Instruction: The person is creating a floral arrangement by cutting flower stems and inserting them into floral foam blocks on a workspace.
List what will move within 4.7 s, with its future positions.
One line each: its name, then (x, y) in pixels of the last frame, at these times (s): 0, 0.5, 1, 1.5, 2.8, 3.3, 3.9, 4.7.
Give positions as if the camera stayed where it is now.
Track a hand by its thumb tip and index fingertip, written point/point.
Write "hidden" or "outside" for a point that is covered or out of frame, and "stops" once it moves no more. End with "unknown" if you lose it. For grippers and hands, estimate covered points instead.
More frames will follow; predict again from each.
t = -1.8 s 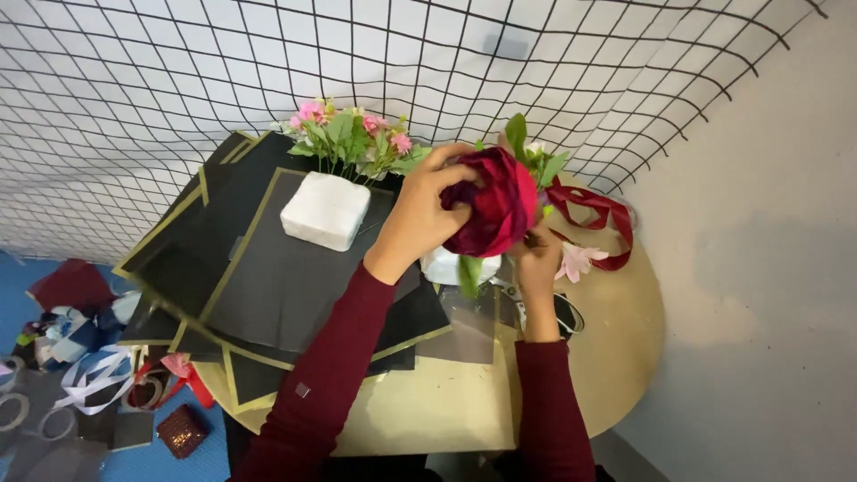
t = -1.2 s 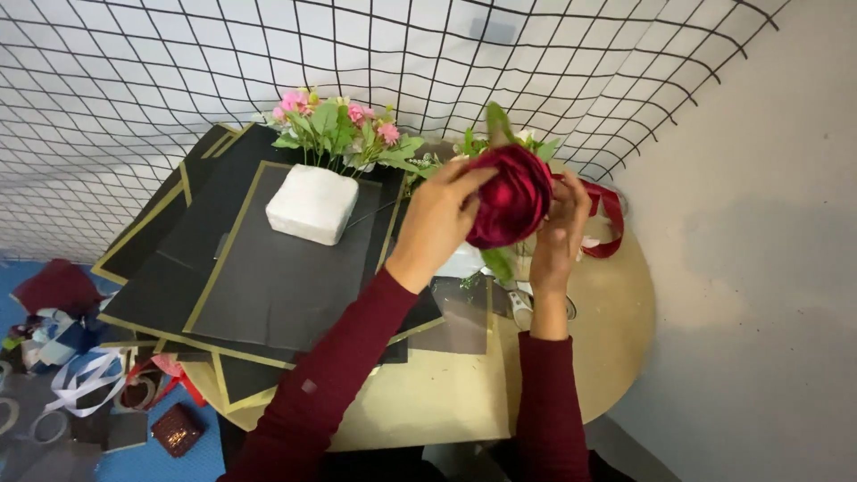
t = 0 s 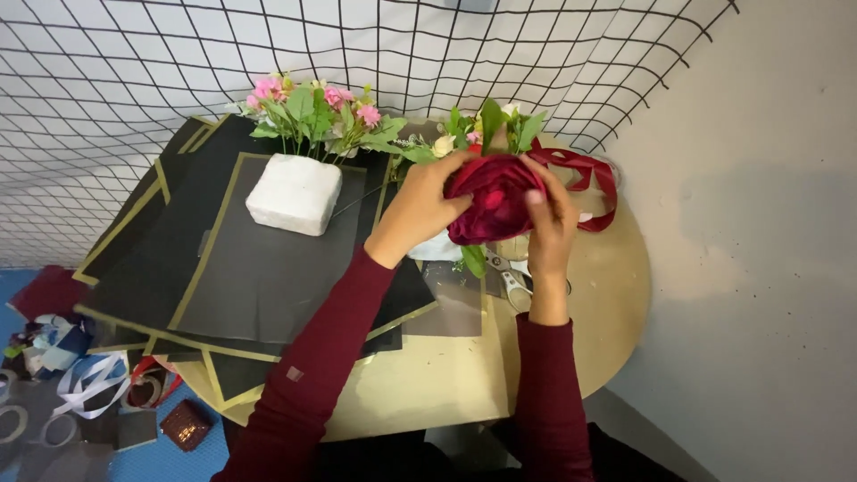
large burgundy peony: (493, 198) (492, 200) (480, 203) (475, 205) (515, 114) (596, 80) (578, 126) (565, 136)
white foam block: (435, 248) (435, 248) (435, 248) (435, 248) (435, 248) (442, 230) (435, 232) (431, 234)
left hand: (475, 194)/(488, 154) (484, 198)/(482, 161) (461, 194)/(467, 170) (467, 188)/(462, 171) (418, 149)/(446, 128) (447, 249)/(435, 201) (448, 252)/(442, 206) (444, 252)/(440, 207)
right hand: (527, 187)/(522, 156) (510, 201)/(524, 149) (495, 200)/(505, 161) (484, 202)/(496, 166) (499, 197)/(496, 194) (510, 186)/(507, 183) (454, 205)/(456, 204) (452, 208)/(455, 208)

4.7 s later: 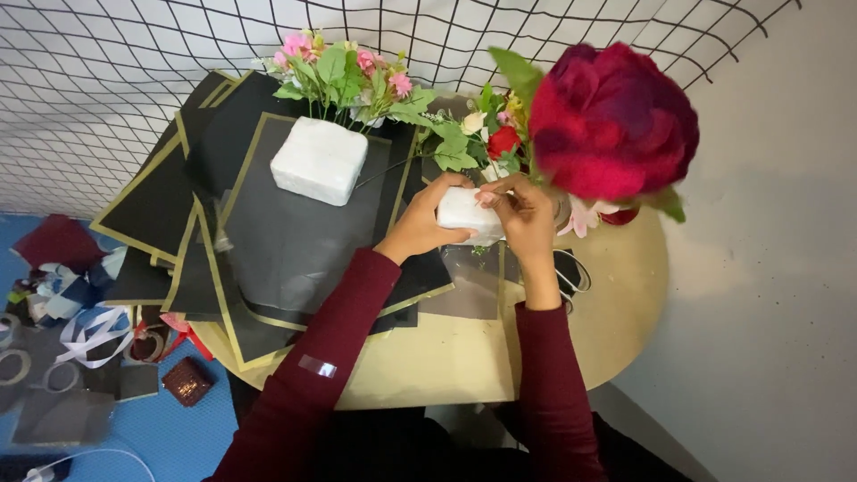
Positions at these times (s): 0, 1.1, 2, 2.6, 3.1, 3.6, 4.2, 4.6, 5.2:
large burgundy peony: (613, 123) (551, 96) (528, 126) (519, 143) (515, 161) (519, 165) (523, 161) (522, 159) (509, 162)
left hand: (471, 234)/(471, 187) (474, 232)/(471, 182) (478, 228)/(474, 180) (476, 229)/(473, 179) stops
right hand: (484, 189)/(487, 189) (477, 196)/(483, 194) (477, 200)/(480, 197) (472, 190)/(486, 204) (477, 191)/(493, 203) (482, 180)/(500, 188) (486, 184)/(505, 187) (485, 191)/(506, 192) (484, 187)/(507, 184)

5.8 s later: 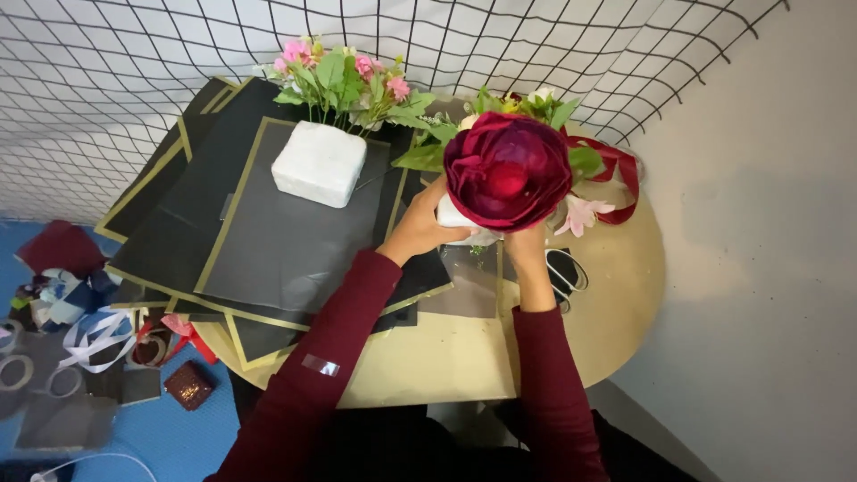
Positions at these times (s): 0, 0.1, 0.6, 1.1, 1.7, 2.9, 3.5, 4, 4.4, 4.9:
large burgundy peony: (508, 171) (506, 163) (500, 167) (500, 168) (500, 168) (489, 161) (420, 114) (461, 129) (495, 145) (496, 149)
white foam block: (465, 220) (464, 216) (464, 221) (464, 221) (464, 221) (461, 221) (454, 204) (464, 215) (474, 220) (472, 221)
small red rose: hidden hidden hidden hidden hidden hidden (503, 145) (570, 146) (641, 147) (632, 151)
left hand: (476, 233)/(467, 168) (475, 229)/(468, 165) (471, 233)/(468, 177) (473, 232)/(468, 174) (472, 231)/(463, 165) (473, 228)/(460, 165) (456, 209)/(428, 160) (477, 218)/(445, 155) (478, 228)/(457, 179) (476, 232)/(460, 187)
right hand: (482, 194)/(508, 186) (482, 198)/(508, 191) (486, 195)/(513, 184) (486, 196)/(516, 181) (487, 192)/(518, 176) (490, 191)/(529, 170) (548, 187)/(548, 177) (523, 197)/(533, 192) (567, 182)/(565, 182) (549, 187)/(559, 182)

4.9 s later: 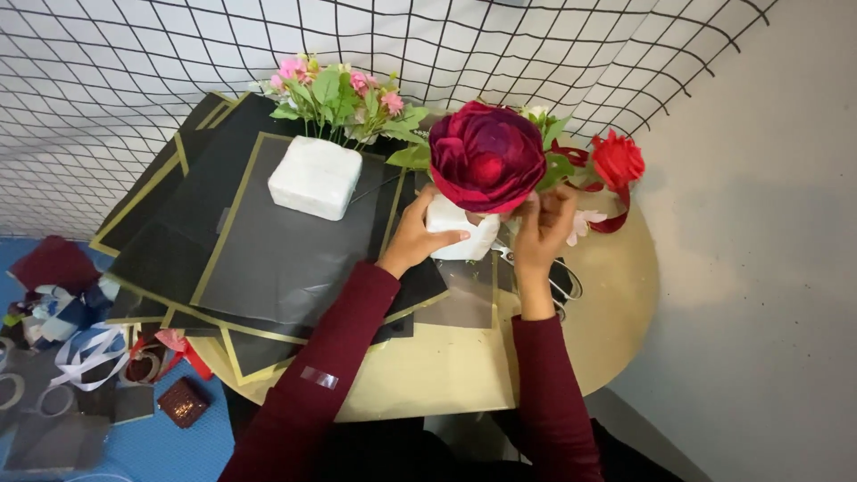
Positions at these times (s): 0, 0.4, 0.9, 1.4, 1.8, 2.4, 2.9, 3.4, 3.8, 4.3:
large burgundy peony: (486, 158) (489, 158) (487, 158) (488, 162) (488, 164) (485, 167) (484, 167) (486, 172) (473, 176) (475, 175)
small red rose: (617, 159) (603, 138) (611, 144) (608, 154) (598, 150) (591, 181) (566, 148) (565, 154) (546, 174) (548, 182)
right hand: (538, 195)/(548, 190) (519, 193)/(522, 185) (521, 198)/(519, 189) (521, 198)/(520, 196) (525, 197)/(522, 195) (516, 202)/(517, 190) (500, 206)/(509, 182) (511, 205)/(505, 196) (494, 216)/(494, 199) (500, 214)/(501, 199)

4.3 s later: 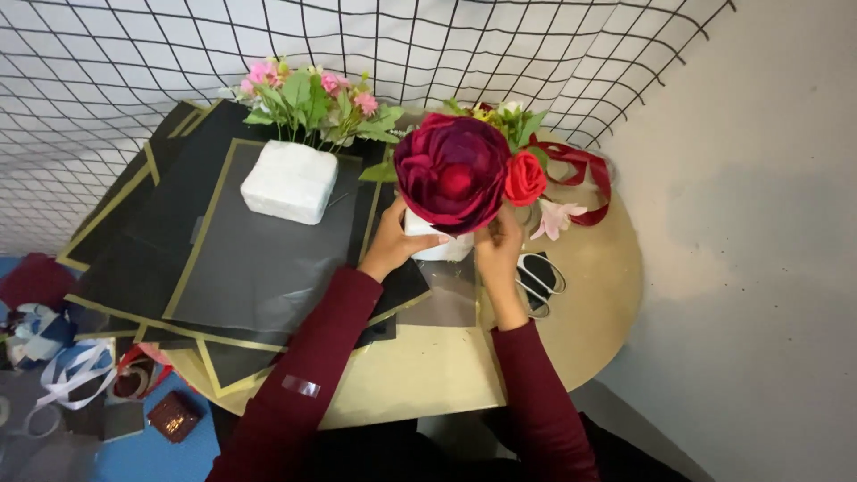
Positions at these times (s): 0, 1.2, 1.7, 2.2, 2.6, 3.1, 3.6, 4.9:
large burgundy peony: (451, 174) (432, 157) (405, 140) (423, 146) (422, 143) (430, 146) (435, 148) (400, 116)
white foam block: (438, 241) (436, 234) (428, 225) (435, 228) (435, 228) (434, 229) (436, 229) (420, 193)
small red rose: (524, 178) (504, 153) (477, 124) (495, 139) (495, 136) (502, 140) (508, 144) hidden
small red rose with leaves: hidden hidden hidden hidden hidden hidden (532, 93) (420, 136)
leafy white flower sprig: (518, 118) (518, 118) (554, 122) (583, 173) (572, 186) (564, 189) stops
left hand: (446, 243)/(432, 191) (442, 241)/(419, 185) (440, 228)/(410, 174) (442, 235)/(416, 178) (442, 232)/(416, 176) (444, 234)/(417, 174) (444, 233)/(419, 174) (433, 199)/(431, 201)
right hand: (478, 212)/(477, 198) (493, 201)/(503, 201) (523, 201)/(519, 202) (540, 202)/(533, 205) (528, 201)/(530, 199) (495, 189)/(491, 169) (518, 169)/(521, 157) (438, 220)/(435, 209)

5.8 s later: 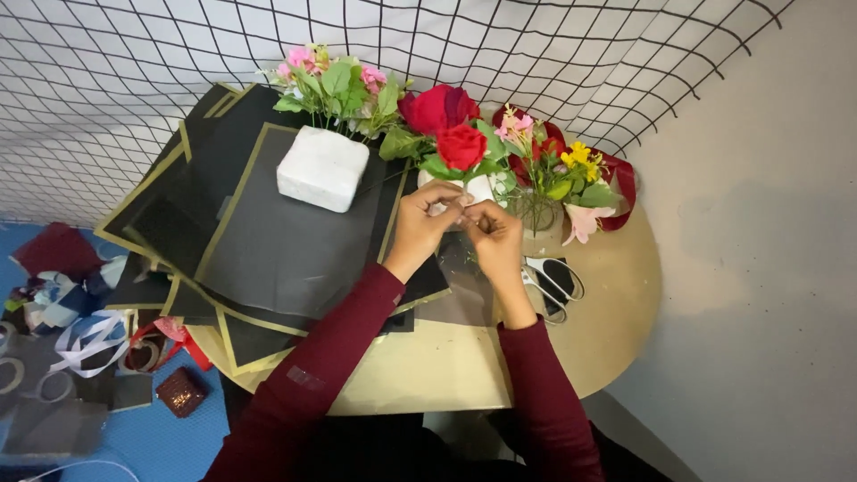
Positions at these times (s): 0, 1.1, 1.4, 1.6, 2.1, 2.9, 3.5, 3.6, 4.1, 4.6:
small red rose with leaves: (461, 146) (482, 147) (463, 152) (472, 146) (476, 151) (466, 151) (477, 148) (475, 148) (455, 154) (498, 94)
left hand: (466, 201)/(472, 198) (468, 197)/(473, 196) (470, 200)/(472, 199) (471, 202)/(470, 204) (473, 201)/(471, 204) (452, 194)/(460, 199) (464, 197)/(467, 194) (465, 200)/(467, 202) (467, 194)/(470, 190) (454, 193)/(436, 168)
right hand: (458, 218)/(463, 218) (461, 215)/(461, 215) (463, 218)/(468, 221) (466, 218)/(469, 222) (464, 221)/(470, 219) (448, 219)/(458, 224) (449, 218)/(460, 224) (448, 223)/(459, 228) (444, 220)/(453, 225) (476, 209)/(467, 208)

